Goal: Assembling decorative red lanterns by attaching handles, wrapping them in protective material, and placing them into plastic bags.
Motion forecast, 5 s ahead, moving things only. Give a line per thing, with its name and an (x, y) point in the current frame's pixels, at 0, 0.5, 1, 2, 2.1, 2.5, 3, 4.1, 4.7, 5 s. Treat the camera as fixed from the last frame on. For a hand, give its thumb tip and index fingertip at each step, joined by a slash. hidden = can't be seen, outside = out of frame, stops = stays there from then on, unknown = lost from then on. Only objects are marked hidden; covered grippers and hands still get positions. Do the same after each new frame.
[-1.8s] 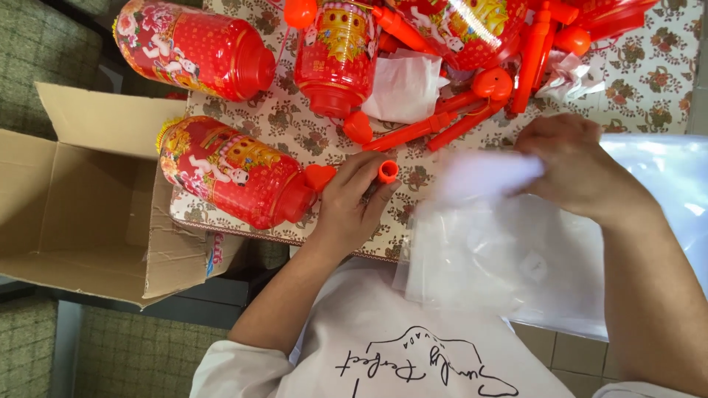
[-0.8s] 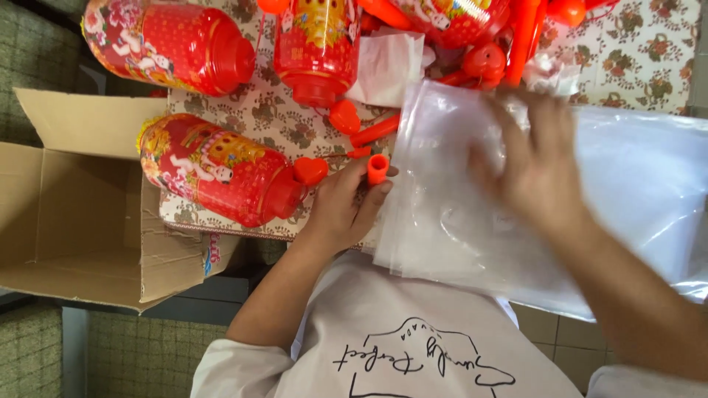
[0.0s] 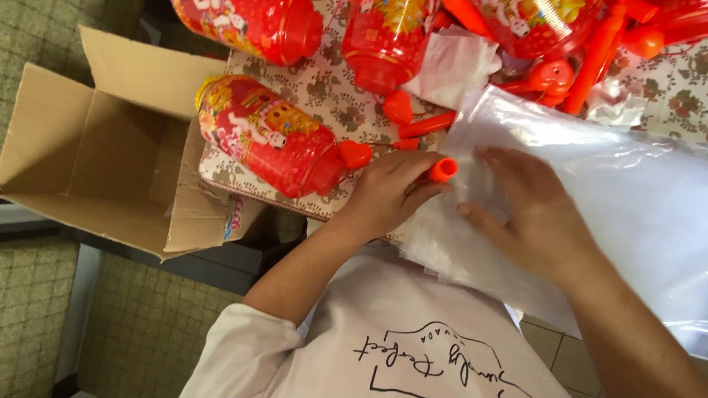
red plastic handle tube: (440, 171) (508, 139) (482, 144) (482, 149) (492, 152) (488, 149) (489, 154) (475, 157) stops
red handle cap on cord: (406, 144) (406, 144) (442, 142) (455, 146) (456, 148) (450, 147) (451, 151) (456, 156) (448, 149) (451, 153)
left hand: (446, 187)/(442, 164) (387, 153)/(411, 130) (446, 151)/(454, 127) (453, 148)/(461, 135) (457, 152)/(462, 137) (453, 154)/(450, 143) (452, 155)/(447, 150) (454, 158)/(452, 157) (452, 156)/(450, 147) (451, 157)/(449, 153)
right hand: (465, 210)/(482, 155) (522, 131)/(497, 125) (481, 148)/(469, 134) (479, 147)/(470, 142) (471, 173)/(480, 136) (472, 163)/(483, 139) (468, 179)/(482, 145) (480, 150)/(473, 152) (466, 154)/(475, 136) (467, 159)/(471, 149)

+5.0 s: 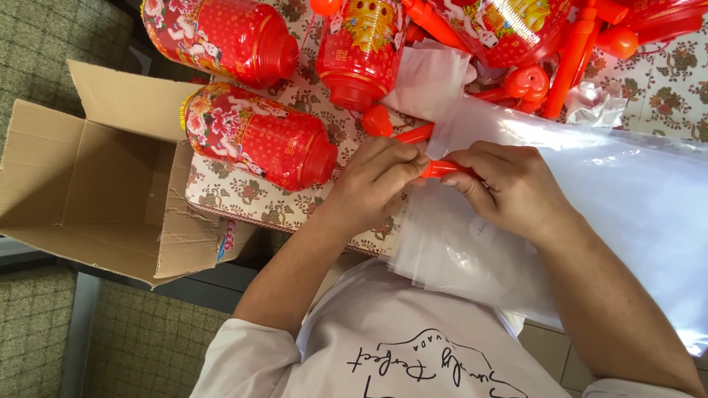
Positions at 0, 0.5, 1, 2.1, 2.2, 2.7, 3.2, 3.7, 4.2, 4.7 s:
red decorated lantern: (259, 137) (259, 137) (259, 137) (297, 145) (296, 147) (401, 178) (412, 170) (409, 169) (409, 158) (399, 160)
red plastic handle tube: (448, 169) (448, 171) (479, 148) (509, 143) (508, 140) (479, 153) (478, 169) (478, 171) (487, 164) (480, 166)
red handle cap on cord: (426, 169) (425, 170) (437, 141) (477, 137) (477, 132) (490, 113) (487, 115) (487, 116) (505, 108) (499, 110)
left hand: (425, 174)/(423, 170) (427, 175)/(424, 166) (415, 158)/(413, 135) (323, 205)/(318, 111) (306, 198)/(313, 117) (384, 223)/(395, 135) (361, 161)/(406, 134) (356, 154)/(400, 148) (356, 151)/(402, 118) (345, 164)/(393, 145)
right hand: (442, 174)/(446, 163) (439, 182)/(438, 168) (494, 147)/(482, 144) (534, 142)/(512, 137) (534, 141)/(514, 132) (482, 165)/(474, 146) (484, 178)/(476, 156) (484, 179)/(475, 155) (497, 175)/(478, 153) (489, 175)/(466, 152)

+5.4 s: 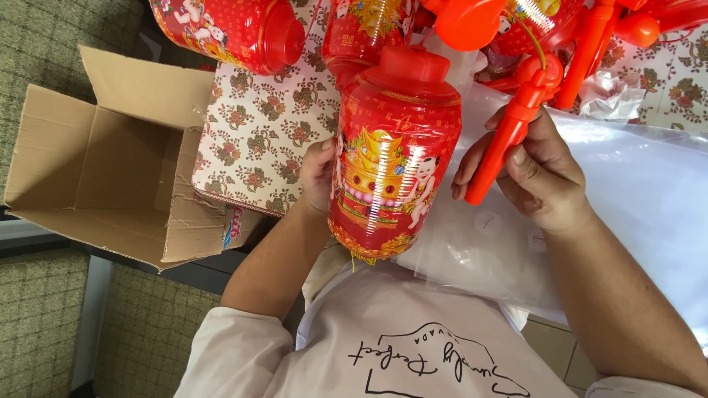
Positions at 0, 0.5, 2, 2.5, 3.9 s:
red decorated lantern: (392, 155) (397, 162) (264, 126) stops
red plastic handle tube: (500, 148) (526, 142) (498, 161) (466, 184) (481, 169)
red handle cap on cord: (533, 88) (545, 97) (464, 159) hidden hidden
left hand: (335, 142)/(385, 128) (353, 186)/(399, 105) (397, 138)/(408, 129) (398, 168)/(413, 154) (444, 189)/(458, 159)
right hand: (514, 154)/(491, 130) (521, 149)/(501, 133) (491, 168)/(478, 157) (430, 184)/(433, 159) (457, 175)/(448, 175)

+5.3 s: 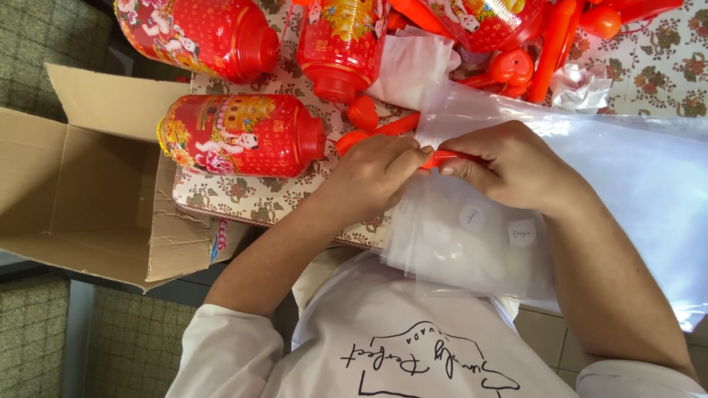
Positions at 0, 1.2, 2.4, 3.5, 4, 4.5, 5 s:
red handle cap on cord: (427, 161) (425, 160) (424, 158) (421, 158) (422, 160) (417, 158) (415, 151)
left hand: (425, 164)/(423, 161) (418, 160)/(421, 160) (420, 161)/(421, 160) (420, 160)/(416, 169) (425, 168)/(412, 166) (426, 166)/(419, 156) (424, 155)/(429, 134)
right hand: (441, 166)/(435, 155) (434, 171)/(445, 147) (429, 159)/(437, 150) (433, 170)/(433, 146) (431, 164)/(432, 152) (434, 163)/(430, 148) (442, 152)/(435, 139)

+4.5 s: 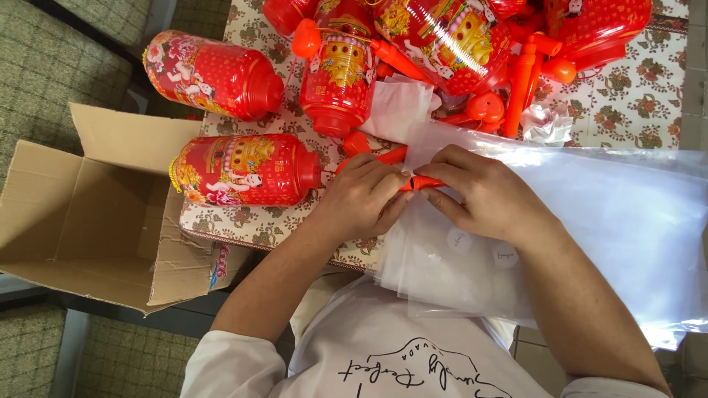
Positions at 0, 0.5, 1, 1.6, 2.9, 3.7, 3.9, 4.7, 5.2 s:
red plastic handle tube: (429, 181) (430, 176) (430, 173) (429, 179) (445, 185) (434, 204) (442, 204) (440, 216) (457, 188)
left hand: (414, 192)/(408, 182) (412, 182)/(415, 163) (410, 180)/(413, 168) (406, 179)/(409, 177) (409, 189)/(414, 167) (406, 188)/(415, 160) (406, 188)/(404, 149) (408, 182)/(413, 172) (397, 172)/(410, 162)
right hand: (421, 189)/(417, 176) (427, 179)/(421, 167) (432, 176)/(428, 166) (425, 184)/(425, 172) (419, 189)/(418, 178) (405, 194)/(409, 176) (409, 188)/(411, 175) (407, 196)/(404, 186) (417, 195)/(426, 171)

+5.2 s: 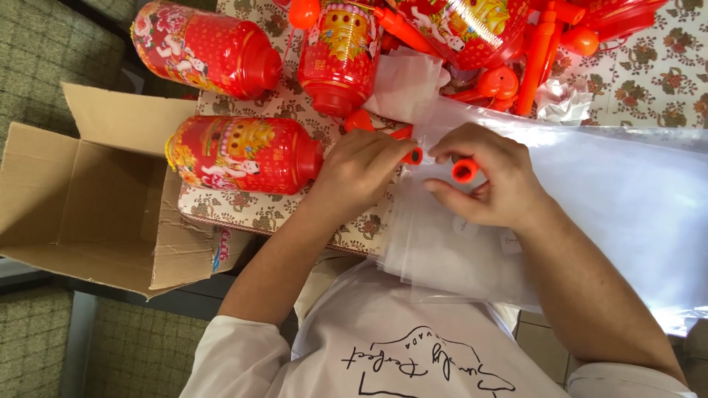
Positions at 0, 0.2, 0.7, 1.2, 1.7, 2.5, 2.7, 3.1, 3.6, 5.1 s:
red plastic handle tube: (466, 170) (460, 149) (420, 157) (398, 157) (394, 134) (360, 135) (359, 133) (366, 137) (379, 134) (387, 125)
red handle cap on cord: (413, 156) (420, 157) (414, 141) (414, 140) (414, 141) hidden hidden hidden (399, 154) (400, 160)
black and orange battery: hidden hidden hidden (443, 165) (469, 135) (398, 116) (399, 118) (401, 122) hidden hidden
left hand: (402, 154)/(416, 143) (423, 171)/(427, 142) (413, 167)/(406, 139) (395, 160)/(389, 136) (388, 149)/(375, 130) (354, 153)/(361, 123) (352, 153)/(358, 124) (359, 154)/(367, 130) (369, 153)/(377, 126) (377, 144)/(380, 118)
right hand: (423, 178)/(433, 152) (442, 157)/(437, 148) (433, 170)/(426, 151) (425, 175)/(406, 163) (450, 145)/(451, 123) (397, 123)/(391, 122) (403, 122)/(387, 117) (398, 129)/(388, 108) (449, 113)/(445, 100) (436, 84)/(436, 76)

